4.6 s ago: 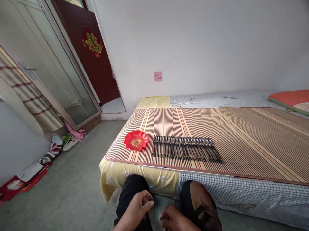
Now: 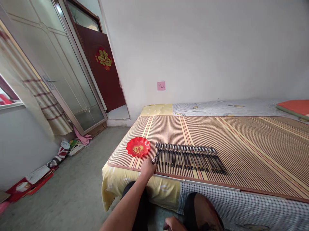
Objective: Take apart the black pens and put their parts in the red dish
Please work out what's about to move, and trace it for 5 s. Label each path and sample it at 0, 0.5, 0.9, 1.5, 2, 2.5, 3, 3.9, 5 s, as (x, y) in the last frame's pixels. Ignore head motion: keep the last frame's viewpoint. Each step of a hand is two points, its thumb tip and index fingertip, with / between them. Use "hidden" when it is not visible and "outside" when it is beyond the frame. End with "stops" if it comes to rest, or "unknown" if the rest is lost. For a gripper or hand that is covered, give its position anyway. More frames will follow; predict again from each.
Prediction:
black pen barrel: (155, 158) (148, 160) (155, 184) (164, 189) (169, 196) (169, 197) (175, 199) stops
black pen refill with tip: (157, 158) (160, 168) (166, 184) (178, 189) (194, 181) (195, 182) (186, 186) (176, 181) (176, 182)
left hand: (155, 162)/(153, 164) (156, 165)/(151, 171) (164, 196)/(158, 200) (166, 193)/(170, 205) (169, 193)/(177, 208) (169, 194)/(177, 210) (173, 201)/(179, 211) (172, 198)/(175, 207) (172, 202)/(177, 211)

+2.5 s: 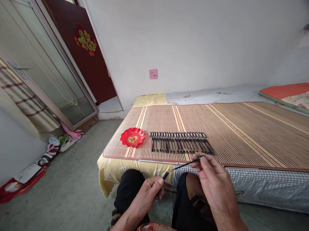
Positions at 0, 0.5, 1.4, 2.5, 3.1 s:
black pen barrel: (163, 179) (169, 181) (166, 180) (167, 180) (171, 183)
black pen refill with tip: (186, 164) (179, 168) (169, 165) (170, 166) hidden
left hand: (164, 177)/(171, 190) (167, 182)/(172, 190) (166, 180)/(169, 187) (166, 183)/(170, 190) (170, 186)/(173, 193)
right hand: (202, 157)/(197, 154) (183, 162)/(177, 159) (167, 171)/(163, 175) (177, 163)/(169, 161) (174, 166)/(172, 170)

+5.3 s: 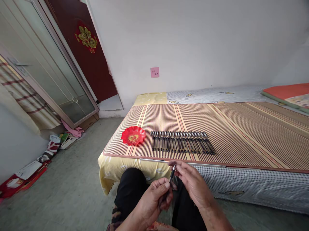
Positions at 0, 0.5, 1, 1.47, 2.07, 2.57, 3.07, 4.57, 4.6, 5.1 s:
black pen barrel: (170, 180) (170, 180) (171, 180) (168, 178) (148, 127) (152, 126) (152, 127) (156, 169) (156, 170) (159, 174)
black pen cap: (152, 133) (152, 133) (152, 133) (152, 133) (152, 133) hidden hidden (175, 167) (177, 165) (169, 162)
left hand: (170, 182)/(173, 189) (171, 182)/(173, 189) (171, 183)/(171, 191) (170, 182)/(168, 187) (150, 129)/(148, 130) (153, 129)/(150, 128) (154, 128)/(151, 128) (156, 169)/(161, 173) (156, 171)/(161, 175) (158, 178)/(163, 183)

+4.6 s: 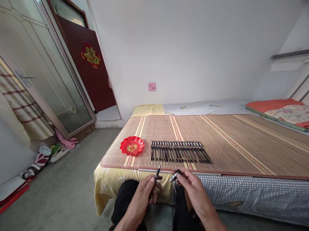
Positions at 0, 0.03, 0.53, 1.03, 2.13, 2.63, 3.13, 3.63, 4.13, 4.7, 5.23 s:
black pen barrel: (156, 178) (157, 178) (159, 183) (158, 186) (133, 141) (132, 144) (132, 147) stops
black pen cap: (175, 176) (176, 174) (168, 170) (164, 177) (134, 138) (134, 140) stops
left hand: (157, 177)/(161, 182) (158, 178)/(162, 183) (160, 185)/(164, 191) (162, 186)/(161, 191) (135, 140)/(133, 141) unknown
right hand: (176, 173)/(172, 170) (177, 171)/(174, 167) (170, 166)/(166, 161) (164, 173)/(161, 172) unknown

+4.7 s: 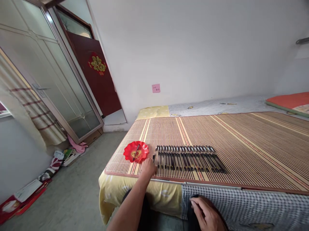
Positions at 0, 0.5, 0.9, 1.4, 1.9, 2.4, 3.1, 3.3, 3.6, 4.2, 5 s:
black pen barrel: (154, 161) (152, 161) (153, 165) (166, 200) (168, 206) (170, 211) (167, 213) (171, 212) (171, 209) (174, 216) (175, 213)
black pen refill with tip: hidden hidden (154, 163) (168, 195) (189, 195) (197, 189) (191, 194) (180, 198) (175, 189) (180, 195) (180, 194)
left hand: (156, 165)/(152, 163) (155, 164)/(152, 163) (154, 171)/(152, 174) (172, 212)/(164, 215) (168, 212)/(169, 218) (170, 216)/(172, 224) (172, 215)/(172, 223) (172, 214)/(172, 220) (171, 212)/(174, 221) (174, 218)/(179, 228) (175, 218)/(179, 228)
right hand: (194, 202)/(190, 202) (195, 203)/(191, 203) (192, 198)/(189, 200) (171, 179)/(168, 181) (200, 178)/(196, 175) (217, 179)/(212, 175) (205, 181)/(201, 174) (186, 189)/(180, 184) (184, 186)/(176, 181) (180, 190)/(178, 194) (184, 187)/(176, 188)

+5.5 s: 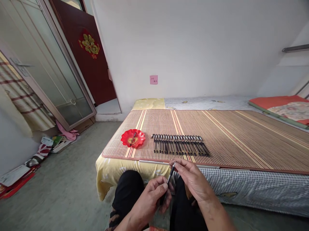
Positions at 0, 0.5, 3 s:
black pen barrel: (169, 178) (170, 183) (149, 143)
black pen cap: (153, 136) (153, 136) (161, 142)
left hand: (169, 182)/(172, 190) (170, 186)/(172, 193) (159, 142)/(156, 148)
right hand: (175, 163)/(171, 164) (174, 164)/(171, 168) (191, 182)/(186, 182)

